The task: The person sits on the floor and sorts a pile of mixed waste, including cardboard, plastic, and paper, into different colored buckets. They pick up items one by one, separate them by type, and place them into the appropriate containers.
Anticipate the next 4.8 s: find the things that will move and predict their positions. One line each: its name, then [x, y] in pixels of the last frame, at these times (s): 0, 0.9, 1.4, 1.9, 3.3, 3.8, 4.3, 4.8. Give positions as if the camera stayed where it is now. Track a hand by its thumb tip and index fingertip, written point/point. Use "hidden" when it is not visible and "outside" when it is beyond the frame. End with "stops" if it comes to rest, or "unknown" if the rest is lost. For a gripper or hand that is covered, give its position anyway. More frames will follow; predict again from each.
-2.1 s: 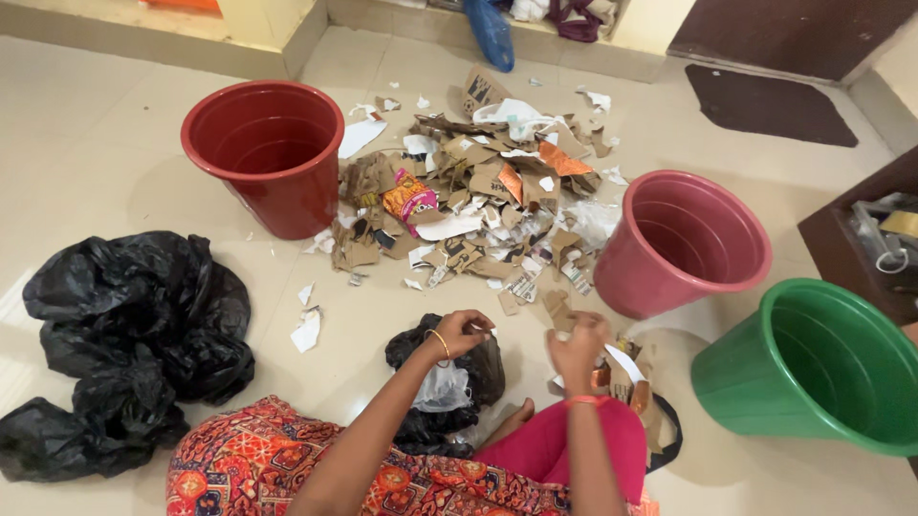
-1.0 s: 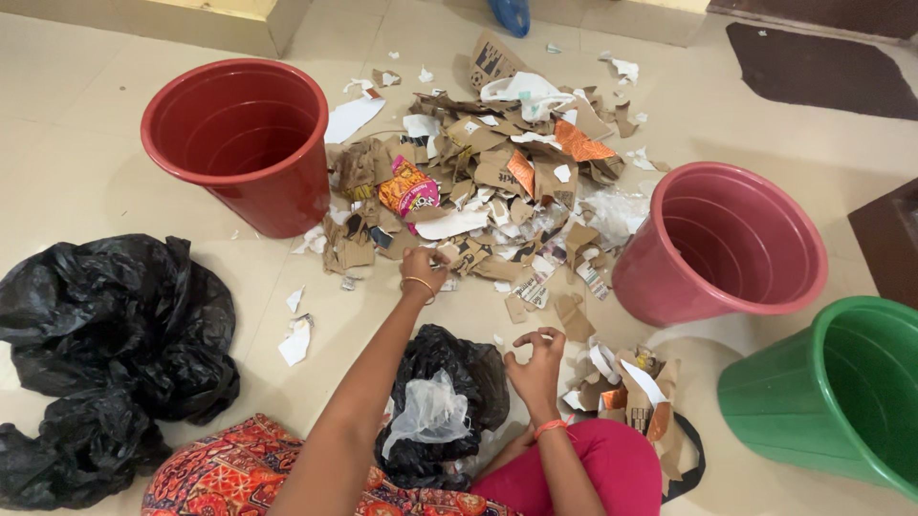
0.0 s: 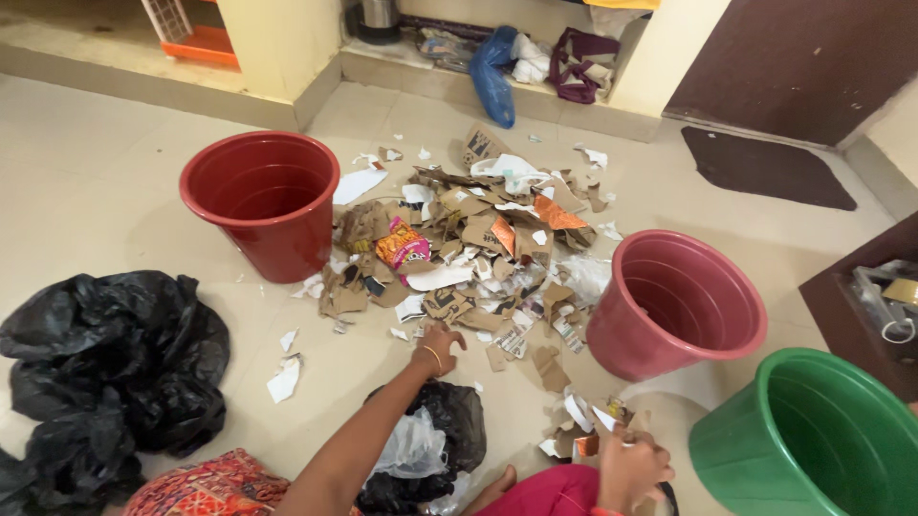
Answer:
large crumpled brown paper piece: [456, 305] [470, 271] [512, 295] [568, 363] [597, 436] [612, 446] stops
green and white printed scrap: [511, 341] [511, 341] [511, 341] [511, 341] [511, 341] [511, 341] [508, 348] [551, 351]
left hand: [451, 360]/[460, 349] [442, 302]/[447, 297] [490, 312]/[475, 293] [527, 372]/[528, 355] [457, 352]/[457, 345] [428, 357]/[427, 348] [441, 373]/[439, 362] [460, 371]/[462, 360]
right hand: [617, 425]/[634, 438] [605, 412]/[624, 419] [568, 399]/[586, 397] [559, 390]/[568, 385] [632, 429]/[662, 417] [501, 381]/[522, 340] [509, 368]/[504, 351] [537, 353]/[559, 349]

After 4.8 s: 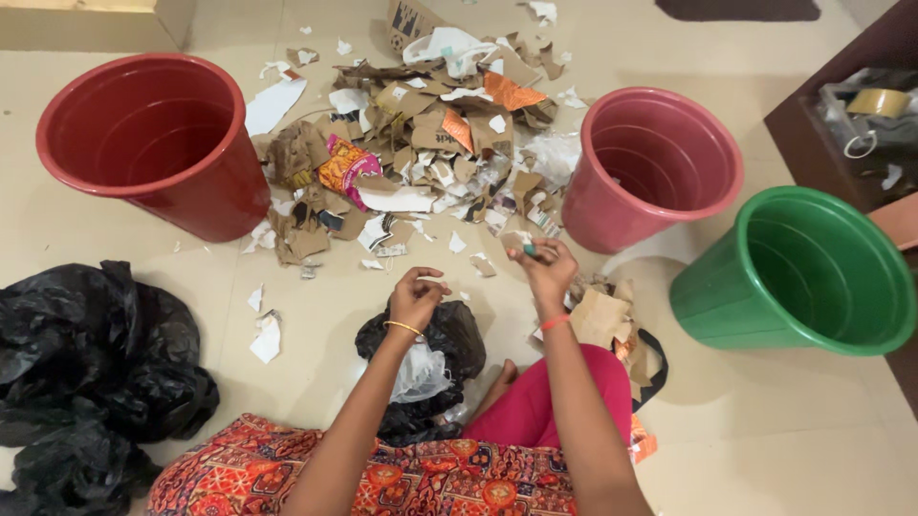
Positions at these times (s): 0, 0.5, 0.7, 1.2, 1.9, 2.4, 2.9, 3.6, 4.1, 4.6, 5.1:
green and white printed scrap: [526, 247] [649, 313] [653, 316] [429, 322] [262, 345] [314, 352] [424, 350] [452, 332] [285, 396] [293, 342] [257, 370]
small printed paper scrap: hidden hidden hidden hidden hidden hidden [411, 350] [261, 340] [269, 318] stops
left hand: [439, 288]/[438, 276] [462, 291]/[458, 280] [439, 289]/[436, 279] [425, 323]/[424, 308] [279, 339]/[273, 333] [323, 348]/[313, 339] [416, 343]/[410, 326] [284, 368]/[290, 353] [298, 357]/[280, 330] [291, 369]/[278, 352] [232, 383]/[241, 377]
right hand: [513, 252]/[534, 242] [619, 306]/[650, 305] [628, 298]/[650, 308] [432, 324]/[431, 314] [489, 325]/[494, 324] [480, 329]/[484, 327] [438, 342]/[436, 315] [463, 325]/[444, 317] [298, 394]/[295, 390] [316, 328]/[311, 325] [320, 293]/[298, 279]

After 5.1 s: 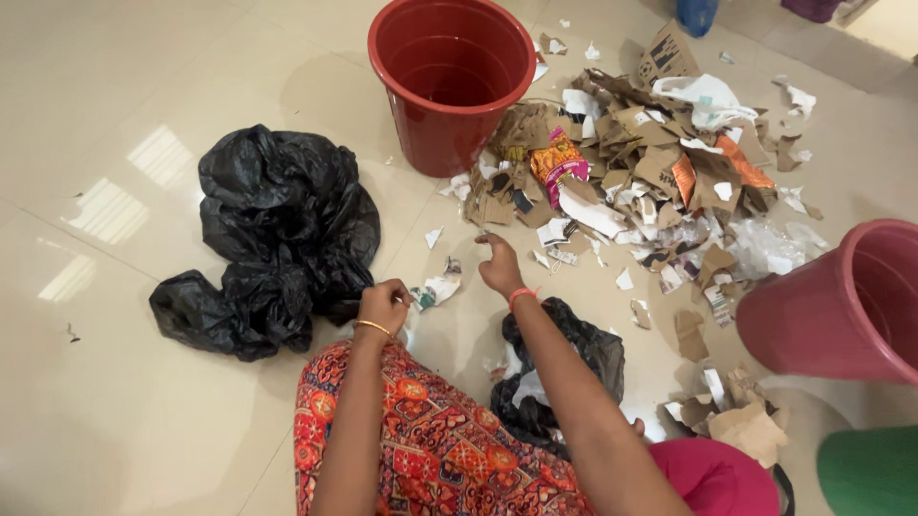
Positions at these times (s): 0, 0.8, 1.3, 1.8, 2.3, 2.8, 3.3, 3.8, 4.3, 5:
tiny grey printed scrap: [482, 236] [456, 268] stops
small white paper scrap: [541, 259] [541, 259] [541, 268] [482, 259] [421, 269] stops
narrow printed paper scrap: [562, 257] [562, 257] [562, 257] [562, 257] [555, 262] [552, 259] [440, 290] [426, 282] hidden hidden
left hand: [399, 299]/[408, 298] [405, 290]/[415, 285] [405, 291]/[413, 285] [406, 288]/[411, 285] [412, 286]/[415, 274] [410, 287]/[411, 276] [408, 286]/[411, 277] [405, 284]/[403, 279] [406, 285]/[406, 281] [415, 282]/[414, 278]
right hand: [492, 262]/[479, 240] [471, 310]/[447, 286] [524, 291]/[534, 269] [489, 289]/[485, 274] [525, 288]/[512, 265] [529, 296]/[550, 263] [457, 313]/[449, 278] [528, 287]/[543, 278] [555, 377]/[555, 365] [557, 275]/[548, 241]

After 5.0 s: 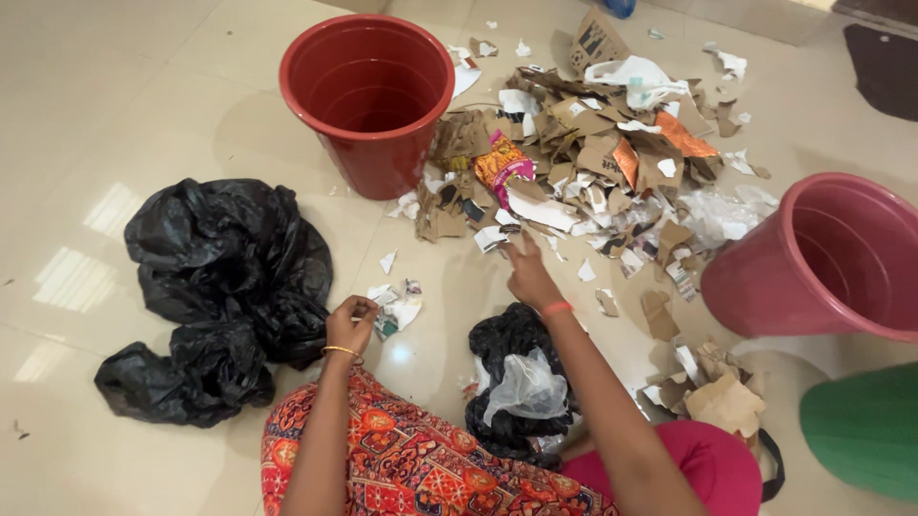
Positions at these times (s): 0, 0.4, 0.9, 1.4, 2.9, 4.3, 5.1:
long white cardboard strip: [541, 209] [541, 209] [541, 209] [541, 209] [541, 209] [541, 209] [523, 199]
white scrap with black stripes: [491, 238] [486, 233] [469, 230] [407, 299] [401, 306] stops
black and white carton scrap: [508, 221] [508, 221] [508, 221] [508, 221] [532, 249] [531, 364] [531, 364]
flat brown cardboard piece: [515, 246] [515, 246] [515, 246] [515, 246] [517, 269] [532, 276] [532, 276]
right hand: [515, 274]/[499, 243] [505, 268]/[496, 243] [505, 240]/[486, 233] [430, 336]/[417, 295] [503, 294]/[512, 268] [613, 330]/[615, 320] [534, 221]/[531, 199]

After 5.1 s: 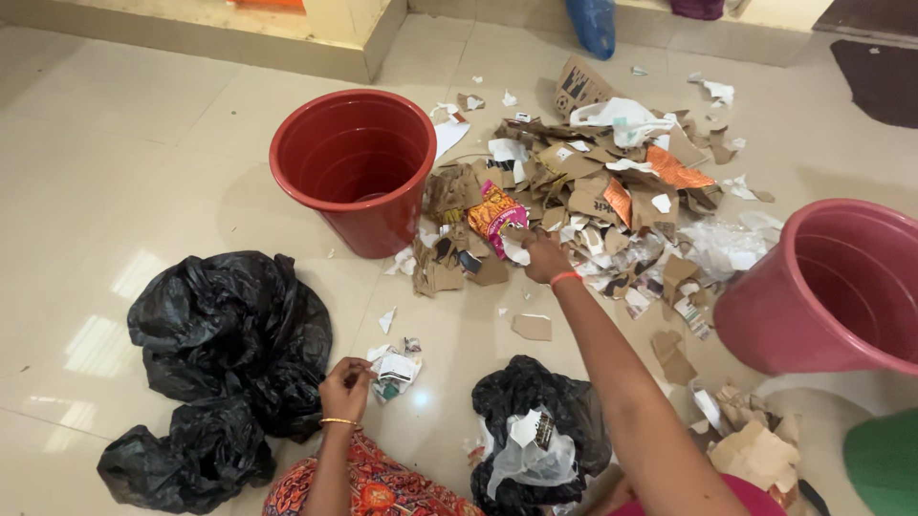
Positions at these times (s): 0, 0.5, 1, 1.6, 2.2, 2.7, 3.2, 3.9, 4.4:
long white cardboard strip: [516, 248] [535, 243] [665, 277] [765, 399] [776, 471] stops
small torn brown cardboard bit: [615, 346] [615, 346] [615, 346] [615, 346] [615, 346] [615, 346] [617, 345] [772, 422] [783, 440]
right hand: [530, 268]/[525, 247] [541, 262]/[545, 234] [702, 291]/[700, 270] [785, 381]/[800, 382] [770, 439]/[786, 422] [616, 383]/[606, 341] [617, 366]/[617, 355] [766, 427]/[788, 432] [795, 446]/[796, 438]

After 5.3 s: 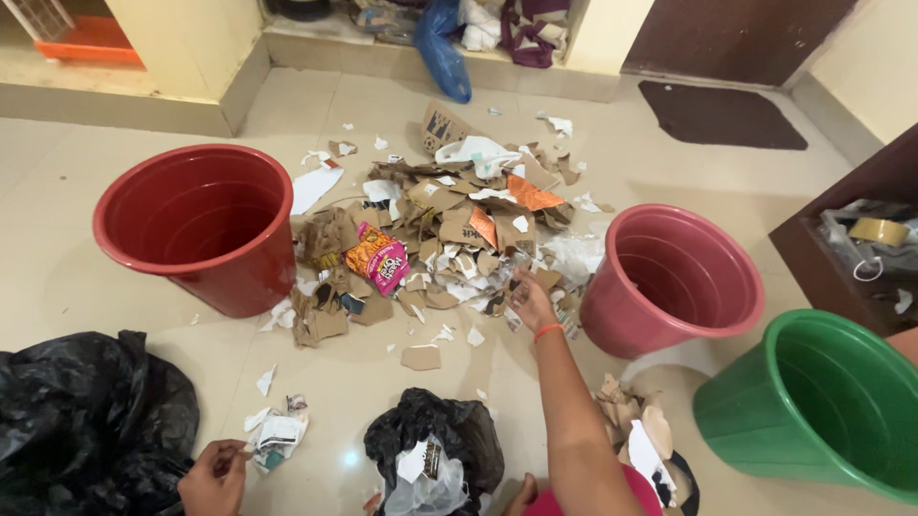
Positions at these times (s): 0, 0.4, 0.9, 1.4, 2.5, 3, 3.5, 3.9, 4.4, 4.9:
pink and orange snack packet: [376, 258] [376, 258] [376, 258] [376, 258] [376, 258] [370, 259] [374, 255] [406, 248] [444, 409] [416, 460]
clear plastic scrap: [512, 275] [519, 266] [513, 262] [465, 389] hidden hidden hidden hidden hidden hidden
left hand: [239, 450]/[239, 442] [236, 448]/[236, 440] [236, 451]/[238, 443] [246, 458]/[242, 451] [369, 317]/[369, 307] [389, 307]/[386, 300] [387, 296]/[382, 286] [396, 265]/[394, 253] [416, 446]/[402, 437] [407, 471]/[371, 497]
right hand: [515, 268]/[517, 265] [556, 252]/[520, 263] [542, 258]/[545, 257] [470, 387]/[476, 386] [513, 403]/[509, 428] [537, 401]/[532, 422] [536, 409]/[534, 427] [523, 410]/[522, 422] [482, 440]/[489, 417] [438, 465]/[450, 417]

